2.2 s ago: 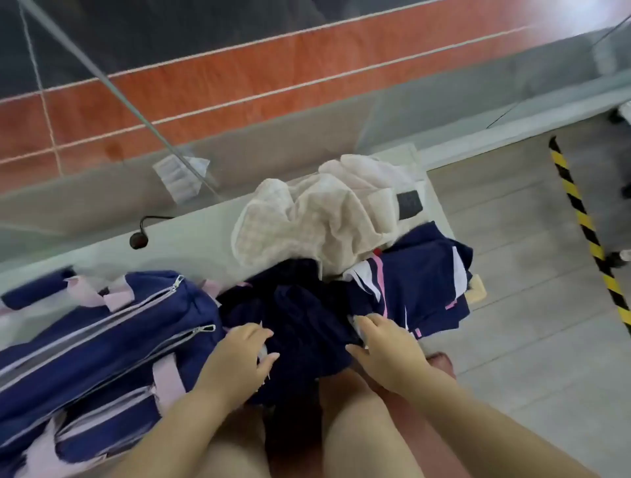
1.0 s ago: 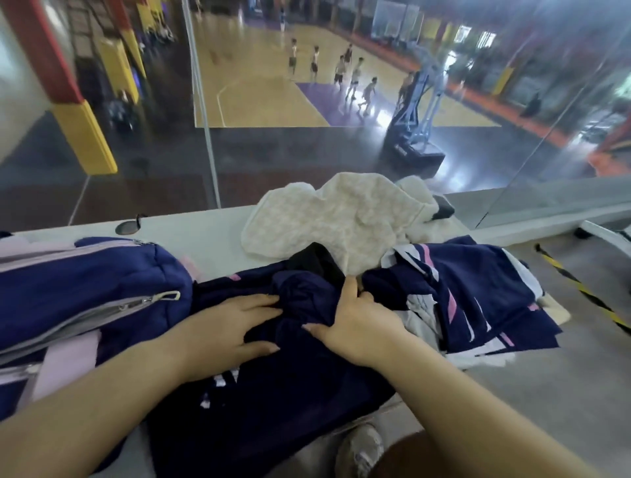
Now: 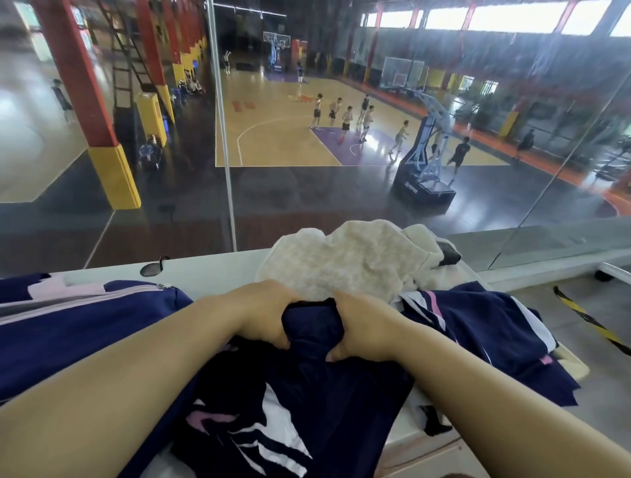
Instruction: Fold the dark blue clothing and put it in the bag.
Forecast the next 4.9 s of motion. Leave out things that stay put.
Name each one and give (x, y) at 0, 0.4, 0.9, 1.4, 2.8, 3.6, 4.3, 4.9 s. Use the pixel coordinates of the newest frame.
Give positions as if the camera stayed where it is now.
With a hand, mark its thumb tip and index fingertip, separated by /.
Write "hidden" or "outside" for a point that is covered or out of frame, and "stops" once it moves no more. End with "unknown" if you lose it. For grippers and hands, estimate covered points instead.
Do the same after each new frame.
dark blue garment: (306, 394) (293, 364) (286, 365) (290, 360) (298, 387) (290, 389) (274, 313) (74, 353)
blue duffel bag with pink straps: (79, 335) (79, 335) (79, 335) (79, 335) (79, 335) (79, 335) outside (6, 421)
left hand: (292, 347)/(305, 321) (272, 305)/(281, 287) (243, 388)/(270, 340) (269, 422)/(280, 341) (280, 429)/(277, 343) (278, 422)/(271, 381) (94, 428)/(142, 366) outside
right hand: (325, 361)/(334, 317) (316, 313)/(316, 284) (322, 351)/(312, 321) (327, 428)/(321, 341) (318, 390)/(315, 330) (314, 410)/(312, 334) (305, 350)/(320, 278) (101, 363)/(103, 285)

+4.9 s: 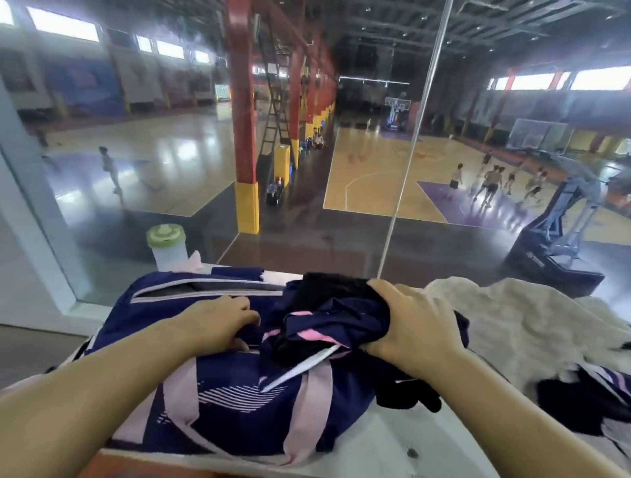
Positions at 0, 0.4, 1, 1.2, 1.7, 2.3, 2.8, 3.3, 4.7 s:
dark blue garment: (340, 323) (338, 357) (387, 376) (377, 370) (343, 352) (344, 368) (347, 363) (336, 336) (286, 345)
blue duffel bag with pink straps: (232, 365) (230, 368) (246, 384) (245, 387) (246, 387) (251, 374) (251, 368) (245, 364) (269, 377)
left hand: (251, 346)/(259, 319) (255, 350)/(265, 328) (293, 315)/(293, 320) (297, 276)/(298, 282) (291, 280)/(292, 280) (269, 398)/(250, 374) (276, 403)/(264, 396) (286, 441)/(319, 423) (246, 440)/(246, 401)
right hand: (357, 335)/(360, 284) (375, 382)/(361, 328) (425, 375)/(405, 333) (414, 377)/(391, 327) (341, 334)/(357, 317) (334, 349)/(356, 324) (332, 346)/(357, 320) (322, 294)/(327, 309) (321, 357)/(304, 322)

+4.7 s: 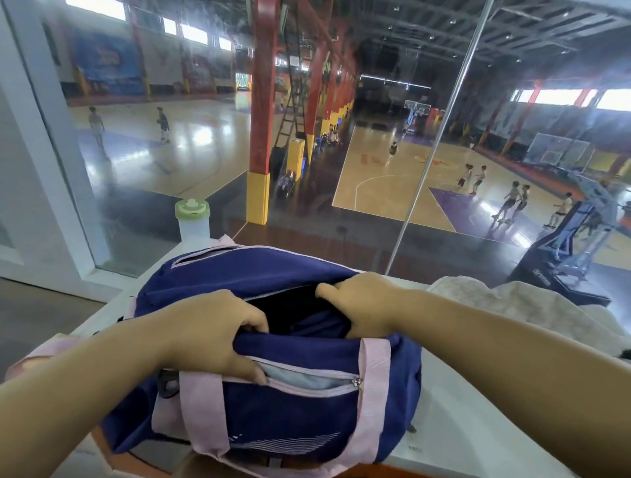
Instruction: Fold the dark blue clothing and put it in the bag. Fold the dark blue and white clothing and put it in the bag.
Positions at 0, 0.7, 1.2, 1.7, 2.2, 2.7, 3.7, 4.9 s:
dark blue garment: (306, 315) (368, 320) hidden hidden hidden hidden hidden hidden
dark blue and white garment: (604, 373) (604, 373) (604, 373) outside outside outside outside outside
blue duffel bag with pink straps: (276, 355) (257, 356) (293, 336) stops
left hand: (272, 385)/(273, 353) (353, 342)/(339, 330) (554, 408)/(531, 391) (590, 452)/outside outside outside outside outside
right hand: (337, 329)/(323, 297) (395, 331)/(383, 302) (623, 432)/(624, 399) (597, 465)/outside outside outside outside outside

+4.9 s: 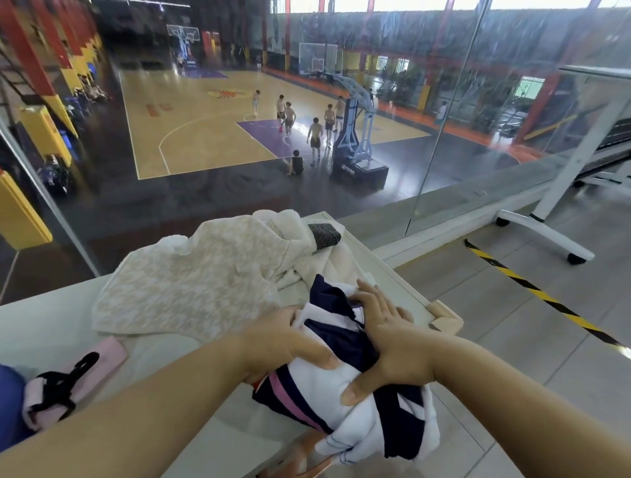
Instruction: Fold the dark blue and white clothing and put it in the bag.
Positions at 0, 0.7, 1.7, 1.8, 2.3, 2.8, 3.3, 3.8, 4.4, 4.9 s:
dark blue and white garment: (340, 370) (312, 392) hidden hidden hidden hidden hidden hidden outside outside
blue duffel bag with pink straps: (15, 409) (15, 409) outside outside outside outside hidden hidden outside outside
left hand: (333, 365)/(344, 335) (304, 421)/(306, 349) unknown
right hand: (338, 399)/(342, 291) (322, 434)/(327, 342) unknown

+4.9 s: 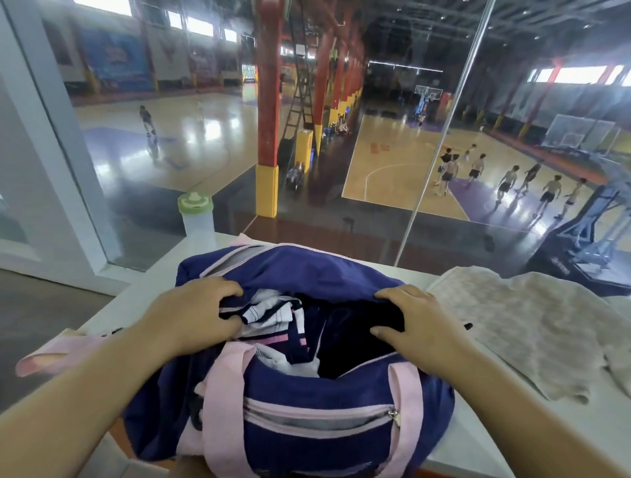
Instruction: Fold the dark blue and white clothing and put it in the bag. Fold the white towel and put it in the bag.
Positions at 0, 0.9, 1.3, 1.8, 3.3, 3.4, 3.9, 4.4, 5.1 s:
white checked towel: (527, 325) (527, 325) (532, 326) (532, 336) (583, 351) (576, 347) (521, 351) (589, 355) outside
blue duffel bag with pink straps: (296, 365) (317, 319) stops
left hand: (243, 316)/(246, 295) (485, 278)/(467, 270) (493, 298)/(482, 282) (470, 290)/(473, 286) (520, 351)/(531, 351) (499, 326)/(512, 330) (448, 310)/(449, 313) (489, 285)/(478, 288) (539, 238)/(521, 242)
right hand: (370, 324)/(372, 288) (545, 306)/(544, 285) (582, 340)/(606, 313) (604, 335)/(627, 351) outside outside (572, 411)/(585, 415) outside outside

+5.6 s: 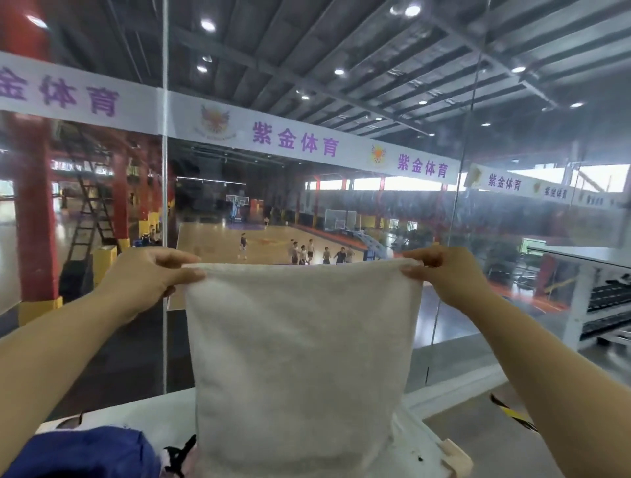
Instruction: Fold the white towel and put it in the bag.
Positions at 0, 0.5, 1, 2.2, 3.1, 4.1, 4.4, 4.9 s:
white checked towel: (301, 365) (314, 355) (314, 329) outside outside outside outside outside
left hand: (207, 270)/(202, 261) (193, 243)/(196, 249) (224, 239)/(221, 241) (226, 444)/(226, 444) (234, 449)/(227, 457) (238, 412)/(232, 418) (240, 415)/(233, 421) (271, 458)/(272, 427)
right hand: (402, 267)/(402, 254) (439, 247)/(444, 250) (418, 257)/(421, 260) (398, 447)/(402, 458) (366, 461)/(369, 454) (377, 423)/(390, 433) (374, 425)/(385, 427) (368, 470)/(393, 466)

